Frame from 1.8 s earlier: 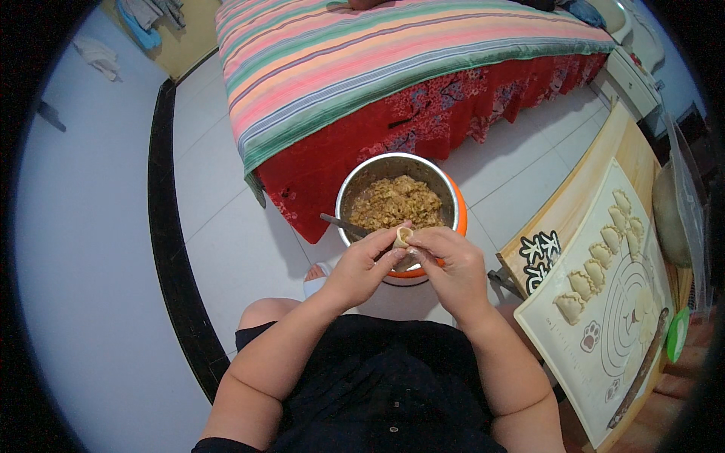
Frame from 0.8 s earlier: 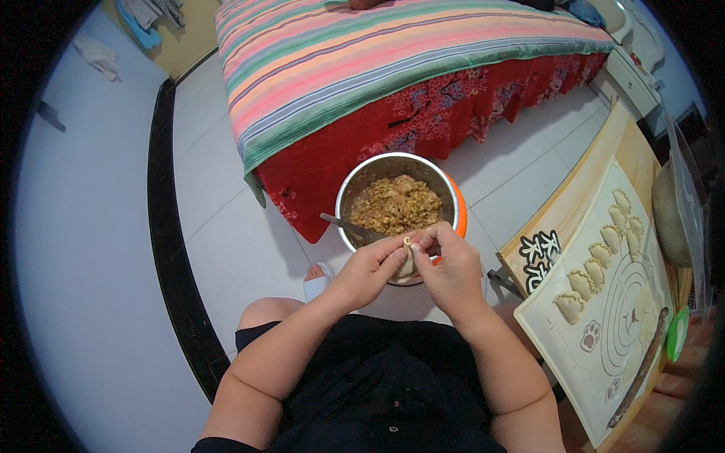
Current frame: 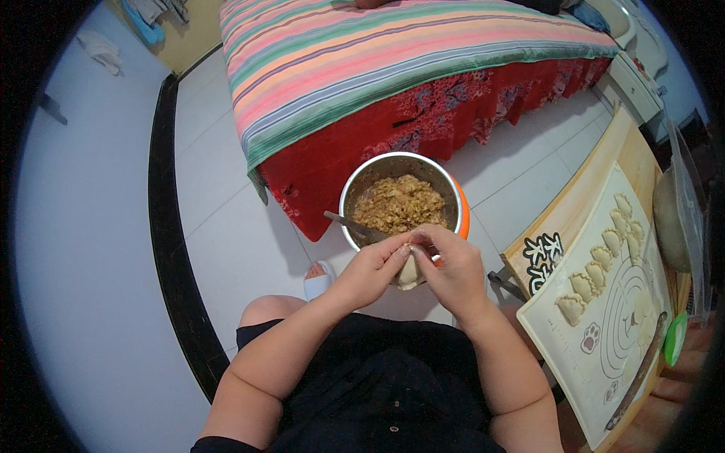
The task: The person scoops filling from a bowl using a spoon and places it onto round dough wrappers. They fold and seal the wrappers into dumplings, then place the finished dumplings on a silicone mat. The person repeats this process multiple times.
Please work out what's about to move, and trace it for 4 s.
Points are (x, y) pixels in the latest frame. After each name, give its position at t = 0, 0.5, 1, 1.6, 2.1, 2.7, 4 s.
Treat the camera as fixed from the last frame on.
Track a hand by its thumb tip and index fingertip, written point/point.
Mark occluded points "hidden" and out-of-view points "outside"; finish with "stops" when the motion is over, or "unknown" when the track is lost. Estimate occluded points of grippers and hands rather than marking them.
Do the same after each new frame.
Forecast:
pleated dumpling: (408, 270) (407, 267) (412, 259) (409, 247) (411, 248) (407, 248) (407, 239)
left hand: (408, 249)/(418, 233) (405, 249)/(417, 237) (407, 249)/(414, 230) (401, 243)/(408, 224) (405, 247)/(411, 225) (413, 253)/(417, 229) (395, 229)/(411, 224)

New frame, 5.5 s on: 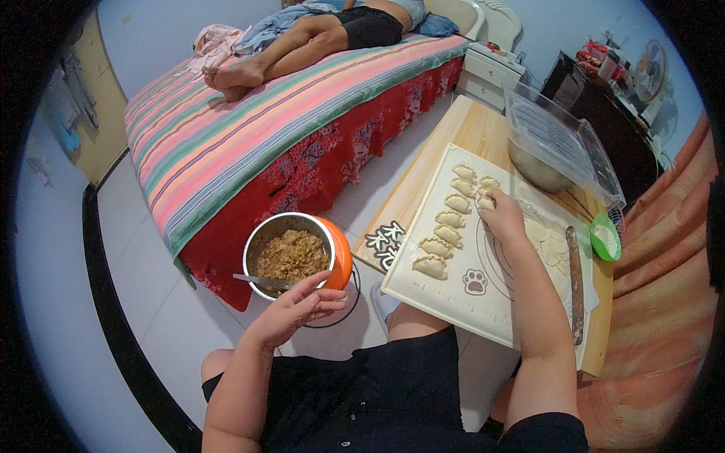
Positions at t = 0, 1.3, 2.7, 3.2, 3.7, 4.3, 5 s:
round dough wrapper: hidden hidden (497, 273) (498, 270) (514, 257) (502, 299) (500, 300)
folded triangular dough wrapper: hidden hidden hidden (510, 269) (521, 265) (503, 302) (510, 309)
left hand: (319, 293)/(328, 273) (306, 290)/(315, 279) (311, 298)/(321, 288) (316, 300)/(323, 289) (317, 299)/(326, 287) (492, 301)/(508, 279) (494, 287)/(492, 277)
right hand: (485, 213)/(487, 197) (534, 230)/(534, 220) (510, 282)/(513, 270) (513, 276)/(514, 271) (530, 248)/(524, 249) (514, 282)/(502, 278) (516, 302)/(511, 293)

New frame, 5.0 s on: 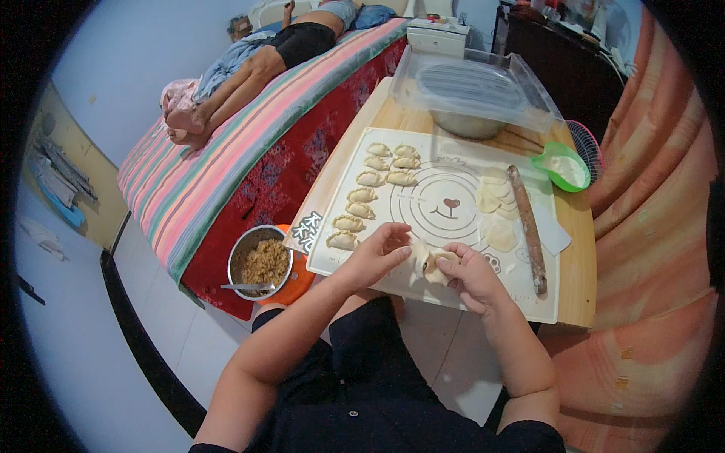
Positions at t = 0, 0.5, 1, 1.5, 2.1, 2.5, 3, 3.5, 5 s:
wooden rolling pin: (529, 228) (529, 228) (529, 228) (524, 205) (529, 175) (499, 192) stops
round dough wrapper: (424, 259) (427, 260) (407, 263) stops
folded triangular dough wrapper: (439, 267) (440, 267) (461, 264) (450, 261) stops
round dough wrapper: hidden hidden hidden hidden hidden hidden hidden (465, 189) (419, 218)
left hand: (409, 248)/(412, 238) (417, 256)/(419, 259) (400, 234)/(410, 236) (397, 258)/(403, 237) (406, 255)/(411, 239) (408, 254)/(411, 237) stops
right hand: (439, 259)/(438, 250) (433, 268)/(434, 255) (462, 266)/(459, 248) (527, 230)/(536, 205) (534, 206)/(532, 186) (510, 199)/(506, 188) (486, 193)/(478, 181) (474, 189)/(475, 184) (473, 192)/(474, 185)

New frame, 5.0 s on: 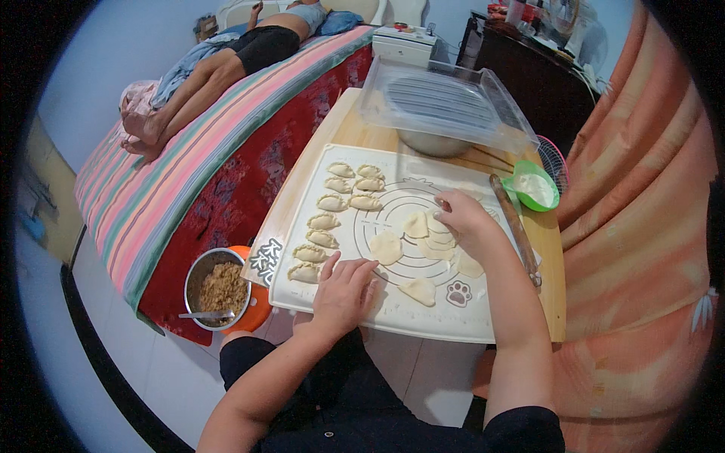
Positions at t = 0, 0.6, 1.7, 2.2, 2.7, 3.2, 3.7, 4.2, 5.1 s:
round dough wrapper: (437, 221) (443, 221) (445, 208) (428, 190) stops
round dough wrapper: (416, 226) (416, 226) (416, 226) (416, 226) (418, 225) (422, 199) (383, 257) (381, 273) (392, 287)
left hand: (373, 282)/(375, 262) (377, 282)/(378, 262) (375, 282)/(377, 262) (380, 280)/(380, 261) (378, 282)/(376, 262) (377, 279)/(376, 261) (373, 250)/(381, 239) (372, 258)/(380, 252) (386, 270)/(389, 268)
right hand: (440, 214)/(440, 206) (443, 210)/(444, 208) (459, 197)/(458, 196) (448, 188)/(449, 181) (426, 226)/(418, 216) (425, 192)/(423, 192) (403, 263)/(390, 253) (385, 274)/(384, 260) (402, 269)/(401, 275)

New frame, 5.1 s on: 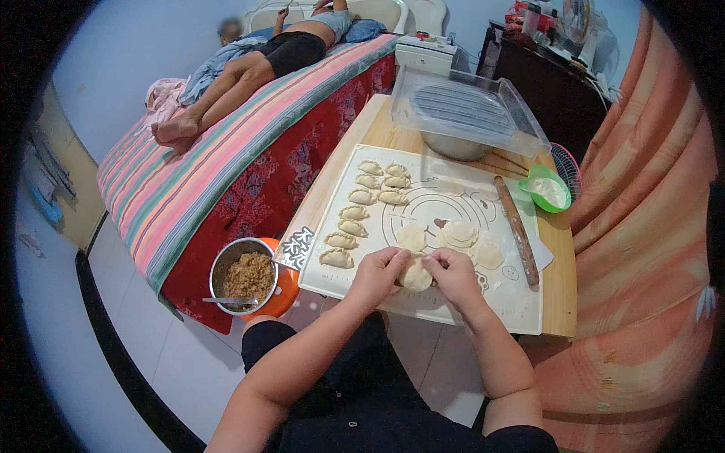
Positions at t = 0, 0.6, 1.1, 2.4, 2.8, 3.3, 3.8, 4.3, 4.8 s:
round dough wrapper: (415, 273) (425, 226) (419, 205) stops
round dough wrapper: (459, 232) (454, 234) (450, 235) (453, 228) (413, 259) (403, 269) (394, 266) (379, 259) (392, 242)
round dough wrapper: hidden hidden hidden (455, 230) (414, 262) (407, 272) (404, 269) (411, 258) (469, 284)
left hand: (410, 257)/(412, 258) (398, 260)/(392, 242) (401, 277)/(404, 255) (396, 259)/(392, 240) (400, 247)/(402, 241) (394, 257)/(396, 250) (400, 262)/(397, 257) (361, 244)/(372, 242) (391, 235)/(385, 221)
right hand: (423, 258)/(422, 264) (428, 217)/(426, 212) (457, 240)/(459, 230) (463, 221)/(457, 219) (430, 244)/(418, 247) (422, 247)/(412, 250) (411, 259)/(403, 259) (437, 253)/(422, 249) (475, 285)/(474, 273)

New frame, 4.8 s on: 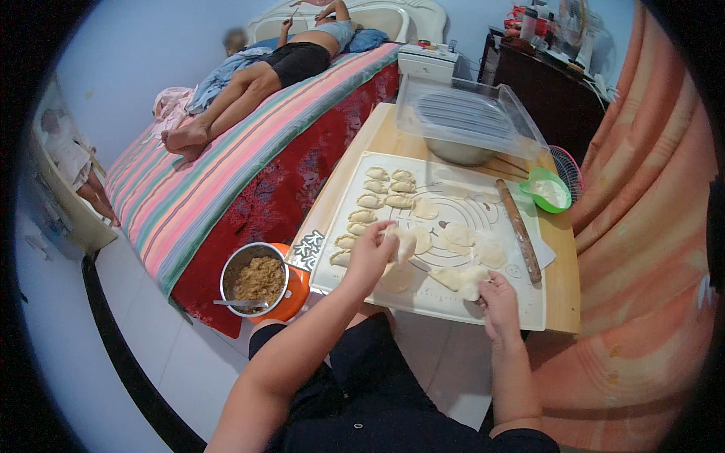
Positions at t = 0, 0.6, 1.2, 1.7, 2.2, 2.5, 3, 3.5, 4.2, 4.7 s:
round dough wrapper: (472, 282) (491, 285) (510, 287) (510, 287) (510, 287) (510, 287) (510, 287) (510, 287) hidden hidden
round dough wrapper: (492, 255) (492, 255) (492, 256) (433, 267) (423, 286) (426, 272) (427, 265) (421, 262) (474, 213) (485, 211)
left hand: (397, 237)/(392, 224) (398, 275)/(403, 248) (403, 274)/(405, 248) (424, 261)/(423, 253) (420, 263)/(420, 262) (414, 257)/(415, 253) (411, 268)/(412, 255) (411, 272)/(407, 249) (391, 274)/(394, 253) (393, 277)/(397, 259)
right hand: (479, 283)/(478, 272) (500, 268)/(499, 256) (493, 259)/(494, 251) (440, 257)/(436, 255) (431, 267)/(428, 270) (436, 264)/(428, 260) (435, 265)/(435, 249) (427, 276)/(430, 251) (473, 222)/(476, 214) (453, 233)/(446, 225)

